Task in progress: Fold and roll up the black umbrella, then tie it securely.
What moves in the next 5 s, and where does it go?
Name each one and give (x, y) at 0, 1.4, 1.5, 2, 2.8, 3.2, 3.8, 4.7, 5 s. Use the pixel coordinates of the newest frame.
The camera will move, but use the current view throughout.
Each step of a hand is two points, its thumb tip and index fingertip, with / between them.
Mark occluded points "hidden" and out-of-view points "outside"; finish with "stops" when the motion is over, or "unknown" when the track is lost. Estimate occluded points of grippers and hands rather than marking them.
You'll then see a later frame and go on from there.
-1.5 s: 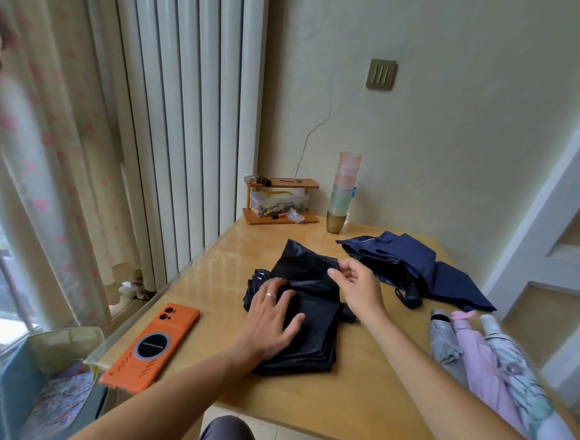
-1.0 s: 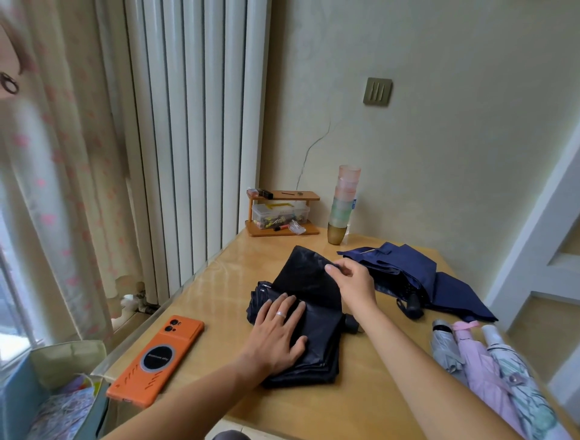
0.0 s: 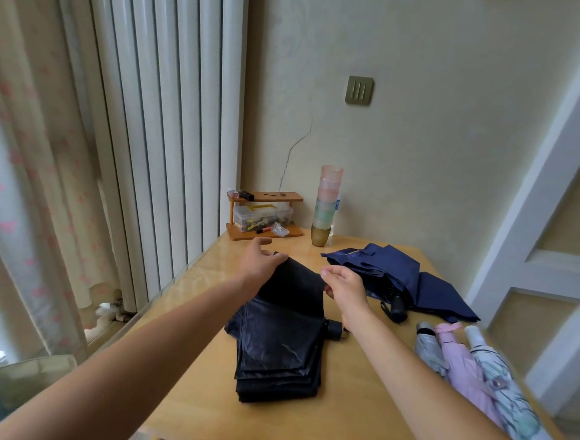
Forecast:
black folding umbrella: (283, 327) (279, 333) (279, 335) (278, 341) (278, 344) (277, 346) (278, 349) (282, 346) (283, 346)
left hand: (288, 252)/(273, 240) (249, 310)/(259, 284) (248, 306)/(259, 293) (263, 289)/(253, 312) (257, 307)/(271, 287) (263, 327)/(258, 293) (260, 337)/(260, 295) (267, 352)/(258, 297) (266, 358)/(258, 298)
right hand: (325, 273)/(323, 269) (298, 292)/(301, 290) (299, 309)/(302, 308) (294, 362)/(293, 362) (305, 365)/(294, 373) (296, 329)/(288, 338) (268, 336)/(277, 332) (254, 400)/(258, 412) outside

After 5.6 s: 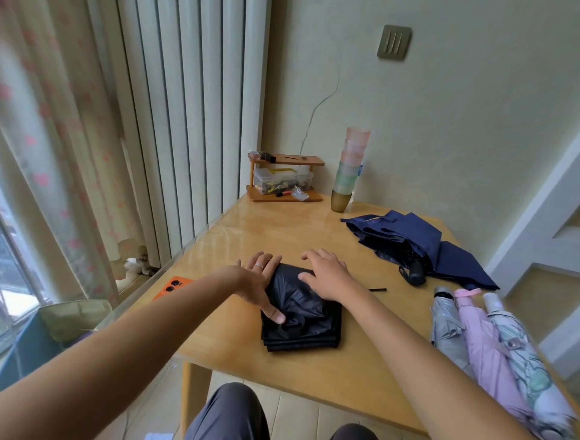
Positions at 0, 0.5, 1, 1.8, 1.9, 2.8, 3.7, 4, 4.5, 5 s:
black folding umbrella: (301, 301) (298, 301) (298, 301) (304, 266) (304, 259) (301, 253) (302, 271) (307, 269) stops
left hand: (283, 322)/(279, 254) (284, 271)/(281, 259) (280, 290)/(278, 274) (277, 265)/(288, 248) (277, 269)/(290, 254) (273, 270)/(283, 255) (278, 286)/(279, 270) (283, 272)/(287, 252) (289, 278)/(287, 267) (293, 274)/(288, 258)
right hand: (299, 270)/(302, 255) (298, 290)/(310, 273) (298, 291)/(312, 281) (318, 268)/(323, 253) (323, 269)/(325, 257) (323, 257)/(333, 246) (316, 280)/(340, 267) (332, 285)/(346, 277) (327, 265)/(339, 254) (326, 277)/(338, 268)

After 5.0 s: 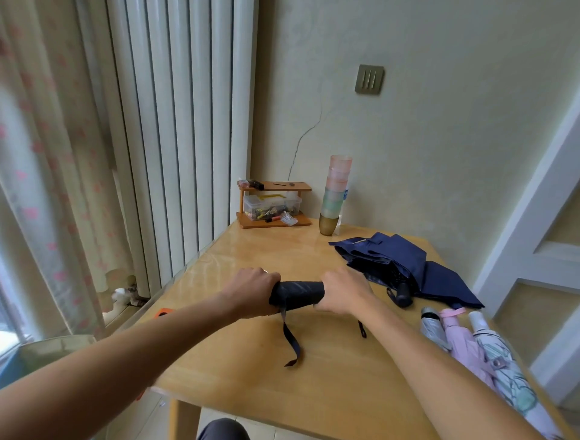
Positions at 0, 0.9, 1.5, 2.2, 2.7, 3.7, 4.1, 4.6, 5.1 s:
black folding umbrella: (295, 294) (287, 274) (287, 265) (297, 274) (295, 274) (285, 285) (283, 287) (282, 293) (274, 304)
left hand: (281, 301)/(276, 285) (276, 295)/(268, 297) (279, 289)/(272, 292) (294, 298)/(291, 304) (280, 300)/(275, 286) (286, 297)/(278, 294) (285, 291)/(289, 300) (292, 287)/(290, 305) (286, 313)/(277, 318)
right hand: (314, 302)/(325, 293) (293, 282)/(292, 290) (297, 278)/(301, 290) (299, 280)/(319, 298) (294, 275)/(297, 290) (294, 284)/(295, 297) (294, 288)/(291, 287) (286, 296)/(292, 310) (308, 307)/(295, 305)

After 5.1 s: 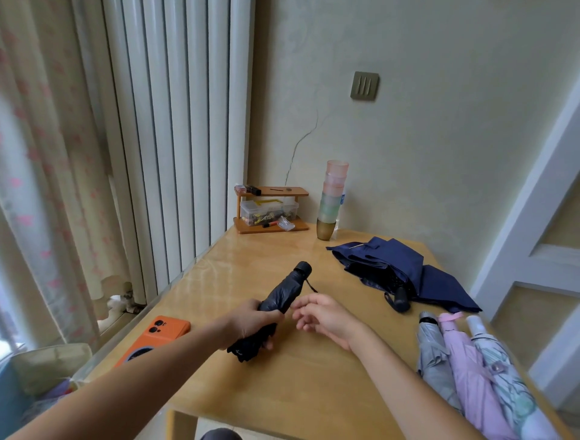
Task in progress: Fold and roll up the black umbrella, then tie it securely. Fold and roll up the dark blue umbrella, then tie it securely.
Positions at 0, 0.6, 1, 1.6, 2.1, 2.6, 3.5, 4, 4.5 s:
black folding umbrella: (271, 310) (358, 342) (420, 367) (399, 338) stops
dark blue folding umbrella: (400, 270) (400, 270) (400, 270) (400, 270) (397, 266) (348, 253) (289, 249) (296, 274) (297, 264)
left hand: (283, 319)/(274, 325) (368, 344)/(349, 349) (427, 358)/(402, 356) (354, 316)/(343, 313) (311, 299)/(312, 293) (309, 244)/(316, 235) (286, 245)/(289, 240) (247, 198)/(291, 228) (283, 242)/(293, 243)
right hand: (305, 313)/(292, 311) (414, 320)/(406, 325) (465, 351)/(483, 345) (421, 312)/(429, 312) (385, 288)/(391, 294) (346, 277)/(356, 272) (287, 245)/(319, 230) (300, 269)/(291, 272) (300, 269)/(315, 262)

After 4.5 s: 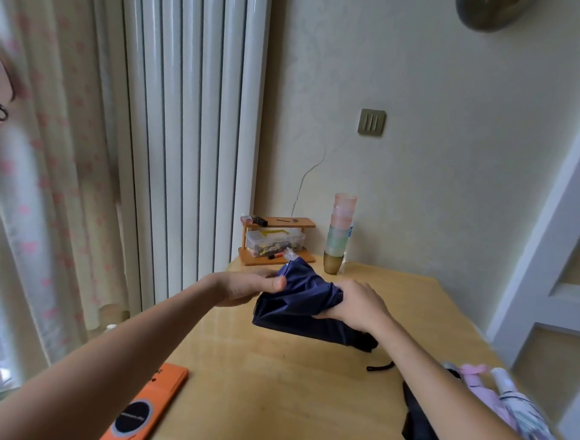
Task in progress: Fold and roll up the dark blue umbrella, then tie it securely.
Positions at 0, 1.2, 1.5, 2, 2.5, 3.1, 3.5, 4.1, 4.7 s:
dark blue folding umbrella: (306, 308) (301, 327) (304, 328) (305, 331) (303, 350) (304, 358) (304, 354) (304, 357) (300, 359)
left hand: (294, 288)/(302, 284) (280, 303)/(272, 291) (286, 305)/(284, 290) (291, 302)/(286, 312) (275, 340)/(285, 342) (286, 381)/(287, 338) (286, 376)/(286, 339) (280, 368)/(283, 343) (264, 354)/(260, 356)
right hand: (310, 313)/(326, 304) (313, 315)/(325, 315) (311, 311)/(331, 301) (311, 316)/(319, 299) (304, 399)/(311, 403) (301, 371)/(306, 359) (326, 320)/(340, 308) (315, 307)/(321, 300) (301, 420)/(301, 414)

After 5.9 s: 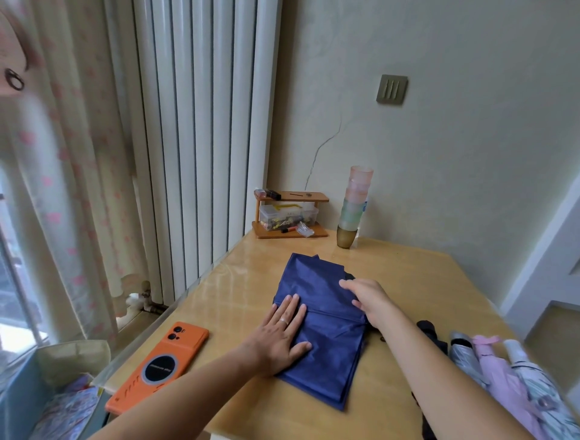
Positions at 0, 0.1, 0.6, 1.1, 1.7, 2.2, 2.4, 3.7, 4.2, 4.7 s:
left hand: (309, 340)/(304, 302) (309, 341)/(304, 302) (298, 309)/(300, 306) (262, 270)/(273, 283) (268, 315)/(268, 304) (317, 348)/(313, 322) (324, 361)/(319, 315) (269, 282)/(274, 289) (277, 288)/(274, 295) (270, 329)/(258, 325)
right hand: (339, 283)/(347, 289) (341, 279)/(355, 276) (331, 277)/(329, 279) (343, 274)/(337, 288) (322, 360)/(331, 368) (340, 294)/(351, 308) (342, 297)/(344, 298) (338, 275)/(329, 281) (332, 321)/(334, 332) (329, 359)/(336, 365)

